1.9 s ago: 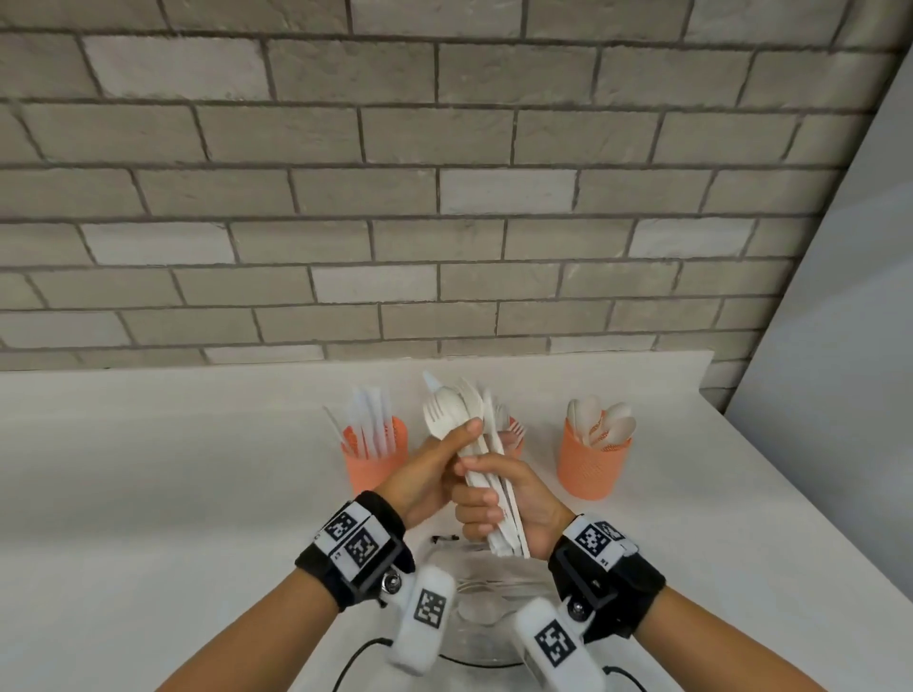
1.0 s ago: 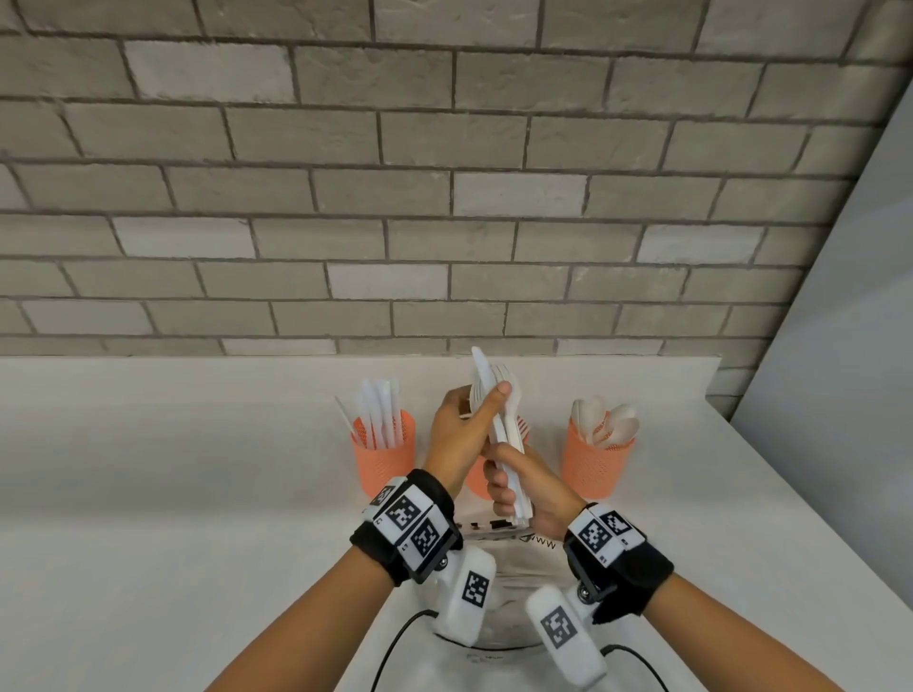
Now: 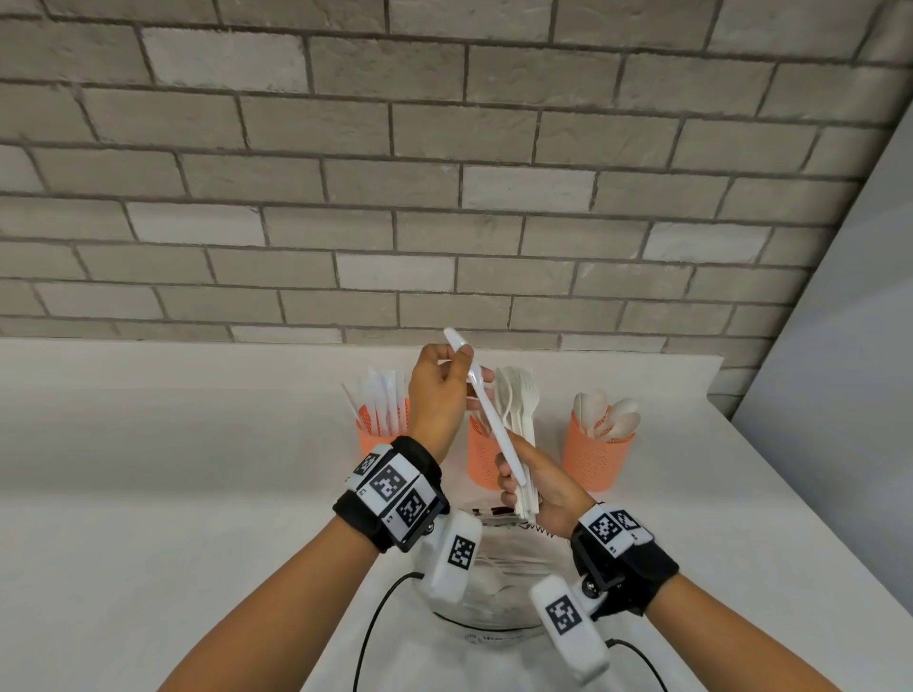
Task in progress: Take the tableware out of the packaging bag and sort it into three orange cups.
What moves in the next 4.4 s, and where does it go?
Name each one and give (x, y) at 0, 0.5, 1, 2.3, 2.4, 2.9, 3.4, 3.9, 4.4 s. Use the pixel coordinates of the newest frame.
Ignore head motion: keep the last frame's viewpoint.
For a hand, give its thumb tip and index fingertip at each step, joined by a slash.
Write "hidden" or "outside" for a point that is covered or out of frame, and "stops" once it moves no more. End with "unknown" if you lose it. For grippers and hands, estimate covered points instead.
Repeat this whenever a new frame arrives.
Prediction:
bunch of white plastic cutlery: (521, 442) (523, 440) (533, 440) (528, 417) (528, 417) (528, 414) (540, 425) (538, 421) (562, 441)
white plastic knife: (485, 402) (441, 432) (463, 432) (363, 337) (378, 364) hidden hidden hidden hidden
left hand: (461, 344)/(464, 354) (476, 382)/(476, 395) (485, 373)/(498, 404) (374, 303)/(382, 335) (389, 332)/(394, 358) (380, 364)/(358, 354) (401, 378)/(390, 365) (507, 379)/(507, 385) (549, 404)/(538, 425)
right hand: (496, 427)/(490, 445) (507, 449)/(486, 442) (515, 453)/(477, 438) (492, 413)/(491, 416) (496, 412)/(490, 416) (495, 416)/(492, 417) (507, 415)/(499, 414) (516, 424)/(516, 428) (538, 430)/(537, 429)

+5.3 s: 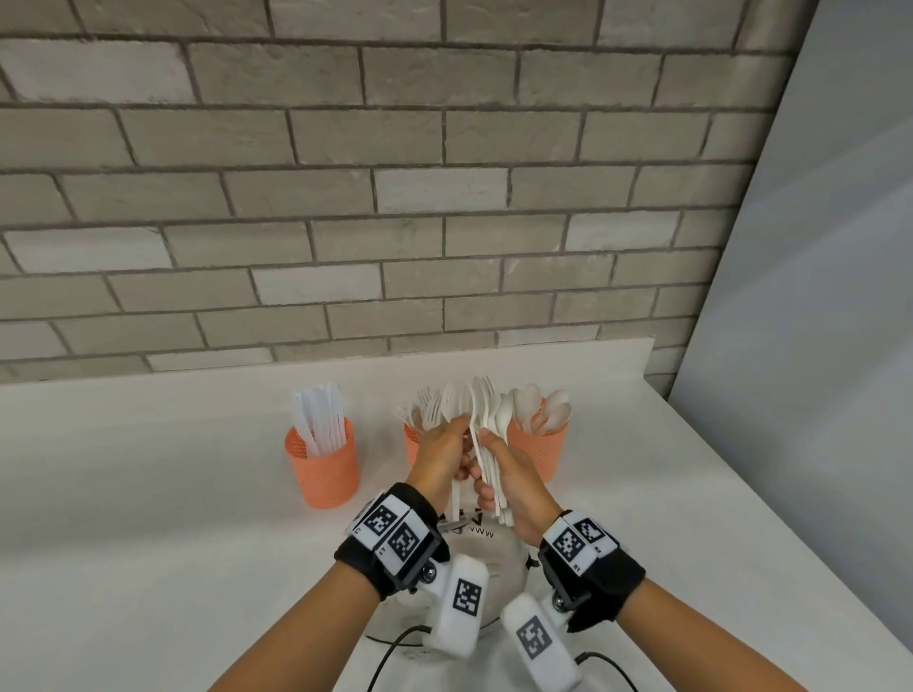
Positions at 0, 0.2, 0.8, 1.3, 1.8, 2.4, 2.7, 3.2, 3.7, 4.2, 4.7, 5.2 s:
bunch of white plastic cutlery: (491, 448) (494, 449) (481, 451) (472, 453) (463, 450) (464, 463) (475, 458) (466, 471) (450, 456) (464, 450) (471, 446) (489, 453)
bunch of white plastic forks: hidden hidden hidden (394, 407) (416, 464) (388, 434) (384, 450) (399, 459) (398, 468) (386, 456) (417, 434) (438, 437)
left hand: (466, 413)/(477, 436) (474, 414)/(478, 440) (446, 414)/(443, 427) (379, 386)/(380, 394) (439, 409)/(438, 436) (369, 392)/(391, 399) (394, 416)/(398, 426) (422, 433)/(424, 445) (412, 412)/(433, 447) (392, 415)/(401, 430) (446, 413)/(442, 418) (457, 420)/(459, 425)
right hand: (480, 425)/(466, 455) (470, 432)/(465, 457) (457, 438)/(460, 461) (442, 451)/(441, 448) (434, 449)/(429, 446) (442, 445)/(430, 457) (450, 451)/(444, 458) (444, 450)/(429, 458) (431, 448)/(420, 452) (439, 446)/(438, 440) (451, 435)/(444, 450) (482, 433)/(460, 450)

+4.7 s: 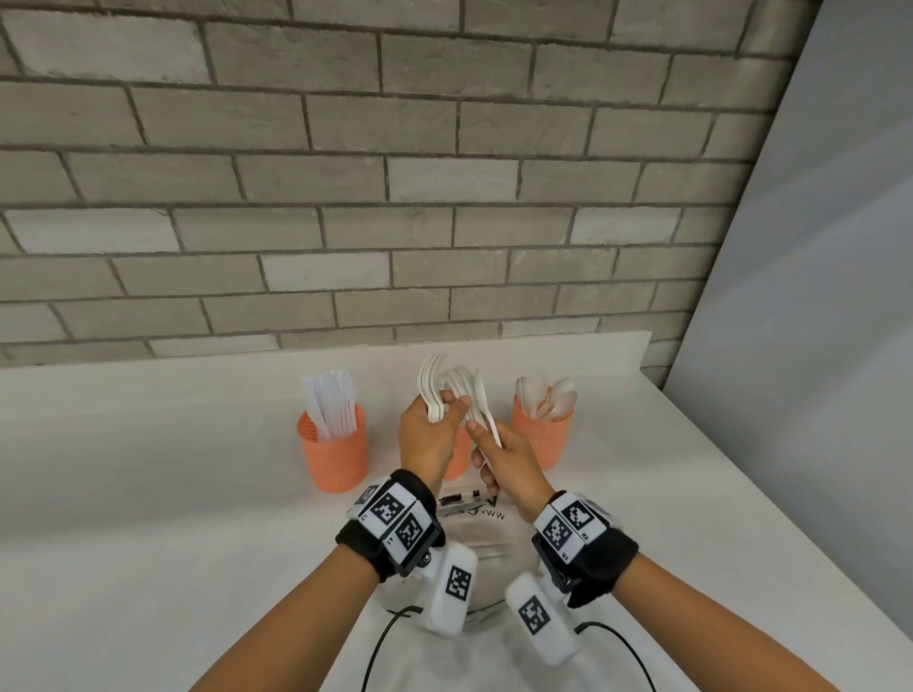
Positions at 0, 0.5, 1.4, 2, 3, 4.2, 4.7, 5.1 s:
bunch of white plastic cutlery: (489, 428) (506, 435) (519, 423) (520, 424) (513, 434) (528, 413) (534, 419) (579, 397)
bunch of white plastic forks: (437, 417) (455, 421) (478, 424) (475, 427) (466, 419) (487, 420) (495, 410) (515, 408)
left hand: (464, 397)/(461, 401) (473, 404)/(476, 409) (497, 394)/(493, 414) (474, 409)/(491, 418) (485, 384)/(487, 403) (505, 398)/(510, 406) (513, 378)/(514, 400) (535, 383)/(543, 389)
right hand: (469, 418)/(463, 432) (499, 416)/(477, 432) (507, 418)/(503, 407) (505, 424)/(500, 409) (499, 431)/(489, 425) (520, 407)/(507, 409) (513, 407)/(506, 414) (555, 372)/(562, 383)

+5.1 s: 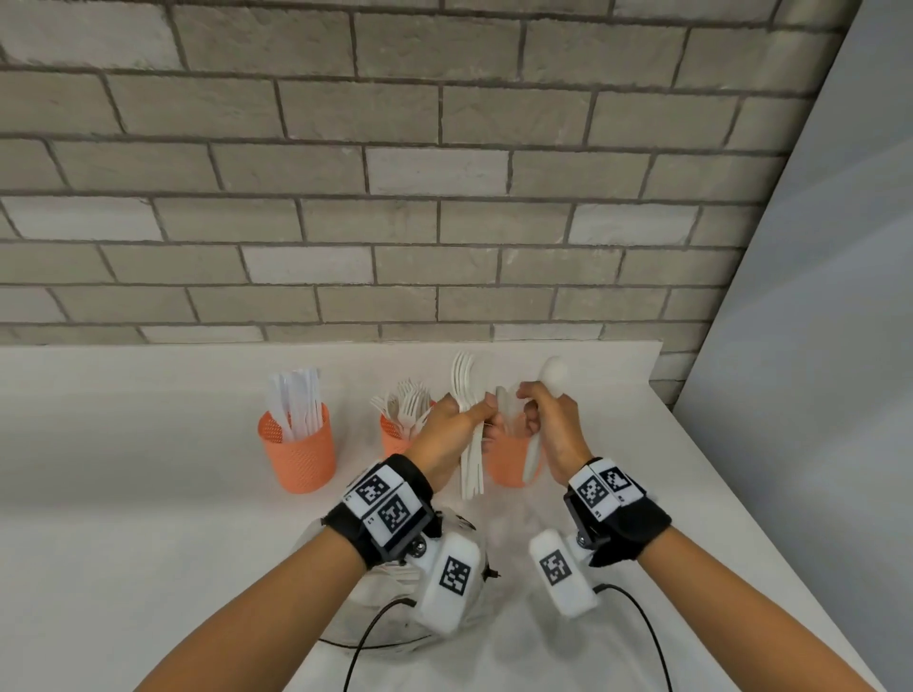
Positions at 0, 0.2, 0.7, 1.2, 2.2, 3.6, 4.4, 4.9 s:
clear plastic packaging bag: (397, 588) (397, 588) (397, 588) (397, 588) (397, 588) (393, 583) (375, 579) (377, 586)
bunch of white plastic cutlery: (542, 417) (559, 393) (540, 387) (518, 411) hidden hidden hidden hidden
bunch of white plastic forks: (468, 425) (425, 396) (372, 368) (408, 404) hidden hidden hidden hidden
left hand: (494, 399)/(499, 406) (444, 375)/(450, 364) (378, 335)/(388, 351) (411, 377)/(396, 359) (432, 384)/(403, 372) (340, 570)/(349, 524) (305, 562)/(344, 508) (300, 557)/(333, 514)
right hand: (520, 387)/(523, 401) (545, 353)/(550, 380) (533, 348)/(527, 379) (520, 389)/(510, 371) (496, 411)/(493, 379) (394, 592)/(405, 556) (361, 592)/(383, 536) (374, 585)/(371, 556)

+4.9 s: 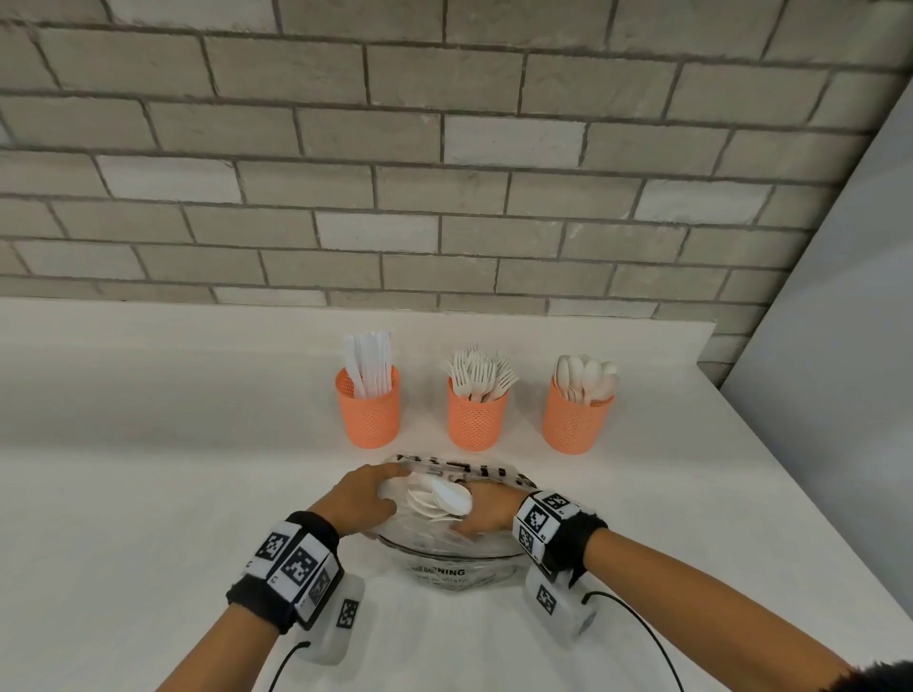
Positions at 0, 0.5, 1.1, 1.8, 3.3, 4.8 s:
clear plastic packaging bag: (456, 531) (466, 528) (481, 528) stops
bunch of white plastic cutlery: (451, 502) (464, 480) (525, 390) (521, 389) (490, 382) (501, 411)
white plastic knife: hidden hidden (532, 400) (525, 384) (479, 350) (343, 383)
left hand: (386, 501)/(410, 466) (396, 492)/(416, 471) (433, 419)/(453, 421) (499, 409)/(532, 416) (468, 312)/(459, 283) (445, 357)/(448, 373)
right hand: (451, 531)/(443, 507) (431, 501)/(442, 483) (492, 367)/(499, 384) (479, 390)/(487, 387) (476, 405)/(478, 399) (485, 392)/(475, 395)

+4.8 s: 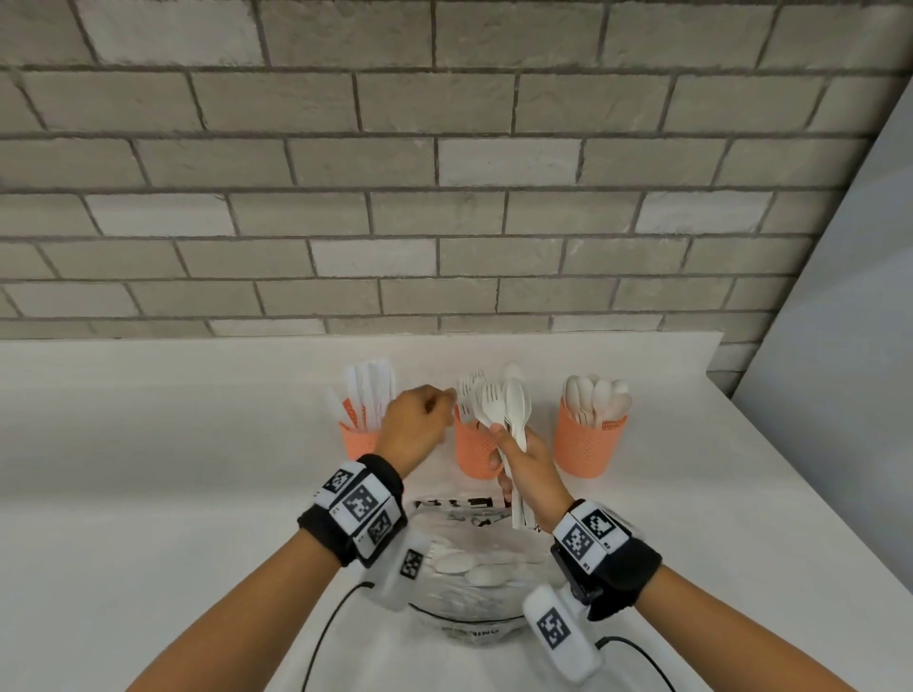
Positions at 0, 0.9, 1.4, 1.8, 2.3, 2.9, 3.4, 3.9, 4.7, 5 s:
bunch of white plastic cutlery: (511, 442) (549, 455) (569, 457) (566, 457) (551, 483) (599, 464) (670, 410) (631, 369) (606, 400) (609, 400)
few white plastic forks: hidden hidden (465, 417) (490, 438) (484, 429) (539, 422) (451, 378) (450, 346) (458, 378) (454, 361)
left hand: (450, 388)/(454, 404) (526, 411)/(529, 439) (450, 373)/(470, 378) (521, 403)/(527, 426) (515, 389)/(521, 401) (559, 394)/(557, 439) (470, 364)/(491, 363) (438, 306)/(467, 336) (453, 337)/(453, 344) (439, 289)/(457, 316)
right hand: (494, 423)/(483, 425) (527, 428)/(513, 438) (549, 435)/(529, 442) (547, 430)/(518, 440) (517, 449)/(499, 479) (537, 441)/(555, 450) (634, 368)/(649, 391) (604, 340)/(614, 356) (582, 386)/(599, 365) (584, 380)/(603, 368)

